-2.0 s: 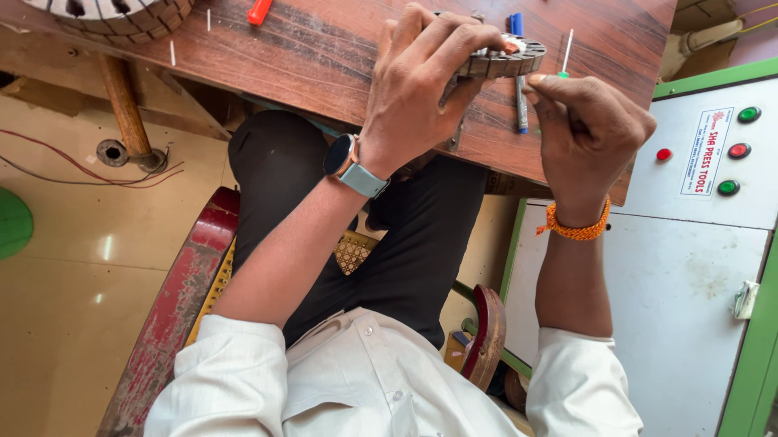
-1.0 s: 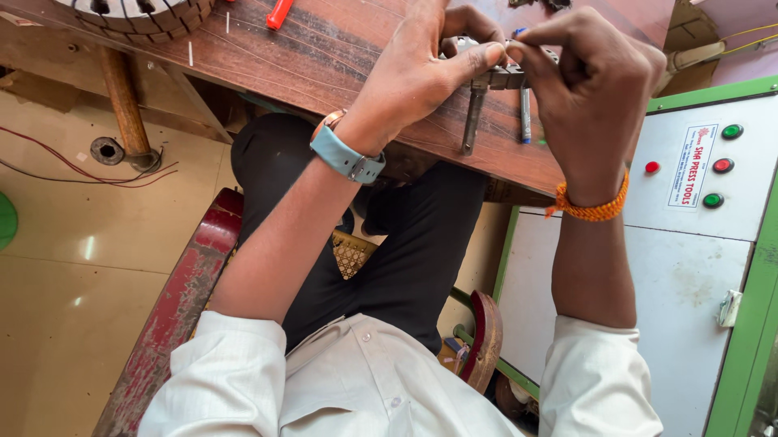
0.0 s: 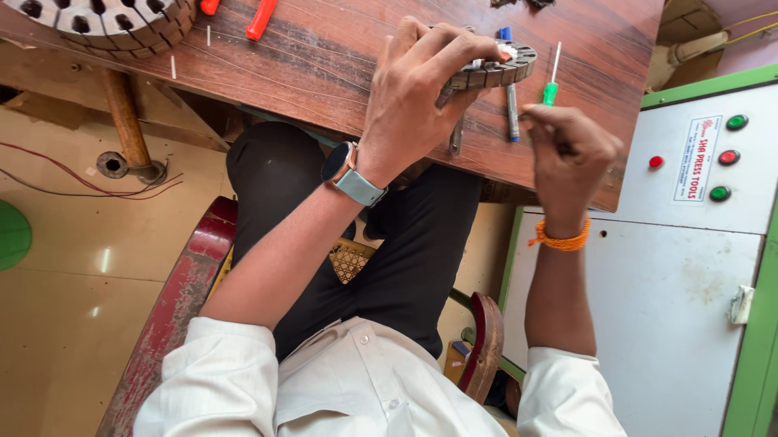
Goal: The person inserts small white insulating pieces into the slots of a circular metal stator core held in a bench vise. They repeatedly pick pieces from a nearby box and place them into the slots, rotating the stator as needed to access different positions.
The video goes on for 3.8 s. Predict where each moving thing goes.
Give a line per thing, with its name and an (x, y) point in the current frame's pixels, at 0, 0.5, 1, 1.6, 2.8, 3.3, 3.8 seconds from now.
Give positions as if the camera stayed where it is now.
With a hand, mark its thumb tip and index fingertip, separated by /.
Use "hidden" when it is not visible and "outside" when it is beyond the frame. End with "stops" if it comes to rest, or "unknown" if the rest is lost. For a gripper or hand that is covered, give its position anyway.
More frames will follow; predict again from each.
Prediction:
slotted metal stator core with shaft and copper winding: (481, 68) (481, 69) (480, 72) (478, 63) (432, 74) (432, 70) (401, 70)
left hand: (482, 86)/(498, 49) (476, 87)/(493, 48) (483, 42)/(473, 12) (478, 56)/(482, 12) (435, 91)/(449, 53) (429, 86)/(438, 57) (408, 42)/outside
right hand: (530, 111)/(531, 105) (543, 41)/(555, 47) (502, 18)/(509, 12) (487, 102)/(492, 104) (478, 65)/(481, 72) (475, 50)/(469, 28) (434, 27)/(440, 15)

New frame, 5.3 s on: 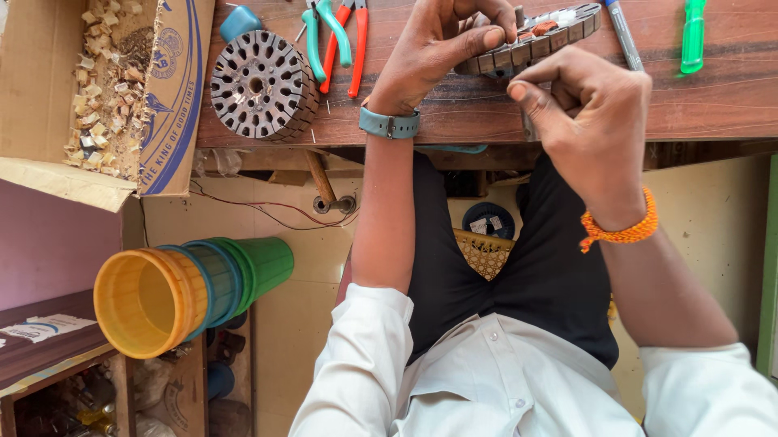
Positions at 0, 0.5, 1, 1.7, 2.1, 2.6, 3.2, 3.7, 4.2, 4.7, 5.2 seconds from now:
slotted metal stator core with shaft and copper winding: (530, 44) (537, 39) (540, 37) (537, 36) (537, 36) (538, 38) (542, 29) (547, 27) (551, 23) (542, 29) (555, 34)
left hand: (497, 37)/(500, 20) (530, 76)/(529, 20) (533, 54)/(530, 24) (538, 54)/(530, 23) (511, 45)/outside (534, 14)/outside (526, 17)/outside (559, 46)/(546, 6) (553, 40)/(541, 0) (538, 42)/(534, 2) (560, 52)/(546, 16)
right hand: (520, 83)/(522, 92) (546, 114)/(546, 114) (587, 72)/(569, 63) outside outside (564, 26)/(569, 16) (538, 91)/(539, 91) (605, 80)/(595, 78) (602, 70)/(584, 71) (575, 68)/(566, 72) (617, 45)/(616, 45)

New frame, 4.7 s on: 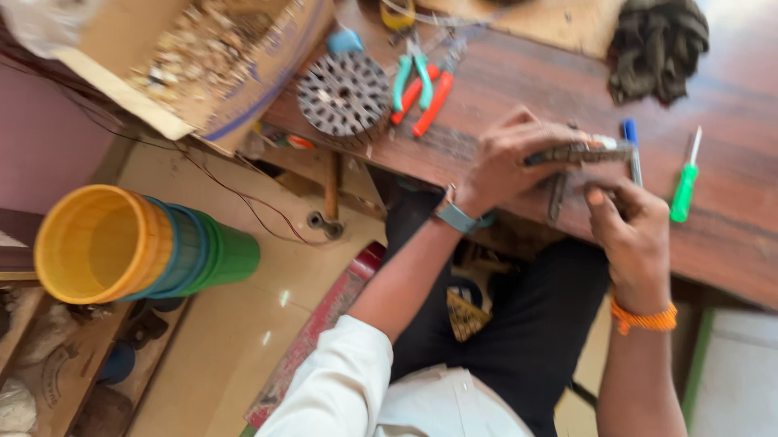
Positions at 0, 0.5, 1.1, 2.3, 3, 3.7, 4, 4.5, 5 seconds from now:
slotted metal stator core with shaft and copper winding: (579, 152) (587, 159) (575, 158) (586, 153) (590, 158) (593, 159) (588, 157) (592, 156) (595, 159)
left hand: (571, 160)/(580, 131) (585, 173)/(587, 144) (581, 181)/(577, 125) (589, 162)/(586, 127) (591, 171)/(601, 144) (597, 176)/(595, 139) (578, 136)/(575, 80) (598, 148)/(596, 126) (600, 180)/(606, 141)
right hand: (590, 190)/(581, 191) (630, 184)/(629, 185) (606, 116)/(603, 113) (577, 206)/(582, 208) (648, 153)/(653, 157) (623, 97)/(622, 93) (601, 109)/(615, 108) (596, 169)/(607, 169) (629, 215)/(621, 210)

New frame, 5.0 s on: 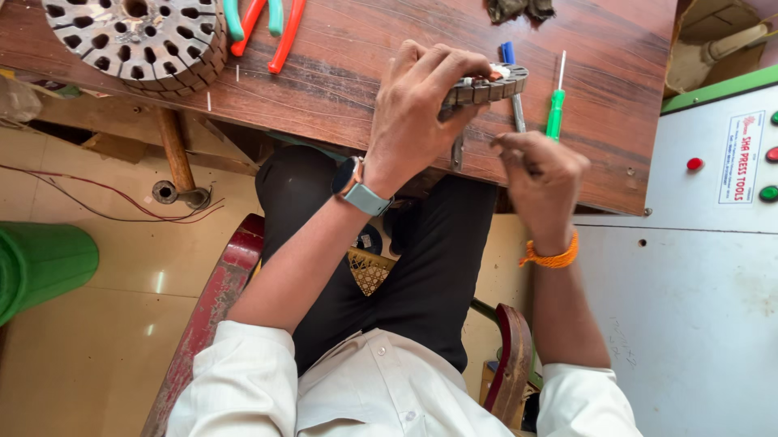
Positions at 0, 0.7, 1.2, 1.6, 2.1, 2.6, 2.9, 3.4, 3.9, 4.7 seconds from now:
left hand: (482, 109)/(487, 65) (465, 100)/(483, 70) (459, 60)/outside (470, 66)/(469, 44) (473, 63)/(476, 42) (488, 101)/(493, 68) (475, 101)/(487, 71) (476, 101)/(488, 70) (469, 68)/(462, 24) (498, 110)/(484, 61)
right hand: (507, 143)/(500, 138) (510, 44)/(524, 54) (478, 32)/(492, 29) (481, 95)/(495, 90) (487, 123)/(496, 130) (521, 142)/(519, 139) (536, 100)/(541, 102) (516, 36)/(526, 41) (492, 46)/(500, 45) (502, 138)/(494, 140)

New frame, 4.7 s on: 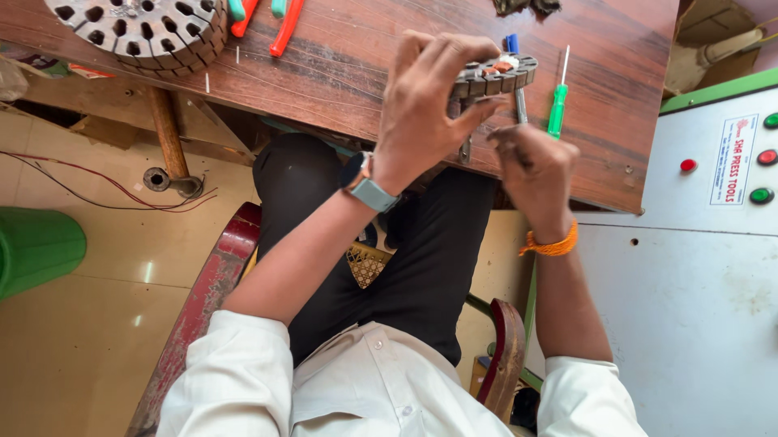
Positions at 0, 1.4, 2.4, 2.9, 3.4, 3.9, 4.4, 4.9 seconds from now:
left hand: (502, 102)/(490, 51) (483, 61)/outside (467, 93)/(484, 62) (487, 101)/(480, 35) (483, 68)/(485, 27) (483, 66)/(486, 39) (492, 99)/(499, 61) (480, 98)/(489, 66)
right hand: (503, 132)/(495, 134) (498, 58)/(513, 50) (552, 92)/(561, 97) (510, 36)/(518, 35) (501, 76)/(519, 72) (491, 106)/(498, 107) (543, 118)/(541, 108) (536, 48)/(544, 53)

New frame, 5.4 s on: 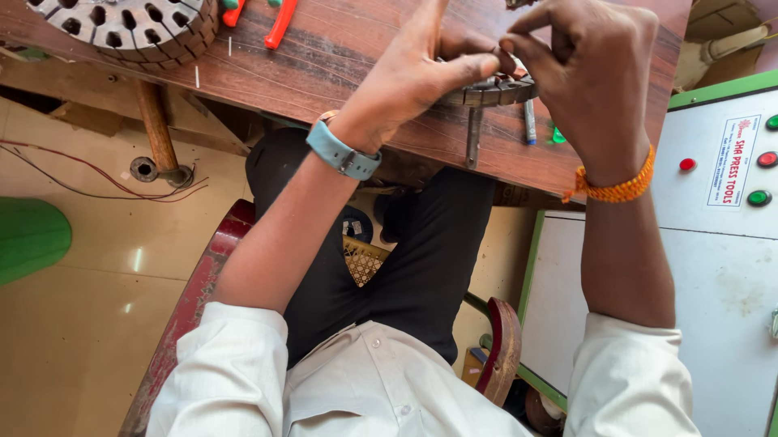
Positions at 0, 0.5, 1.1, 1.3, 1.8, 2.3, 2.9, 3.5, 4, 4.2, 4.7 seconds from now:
left hand: (492, 62)/outside (499, 72)/(502, 34) (491, 97)/(507, 66) (487, 96)/(506, 65) (484, 99)/(502, 69) (493, 68)/(498, 28) (498, 117)/(501, 61) (489, 103)/(498, 64) (493, 103)/(499, 65) (492, 104)/(497, 69) (494, 60)/outside
right hand: (507, 30)/(523, 25) (494, 117)/(498, 116) (551, 114)/(554, 113) (547, 92)/(552, 94) (534, 18)/(539, 22) (505, 85)/(519, 91) (493, 139)/(492, 135) (568, 78)/(577, 87) (553, 62)/(565, 71) (558, 58)/(576, 69) (504, 17)/(509, 9)

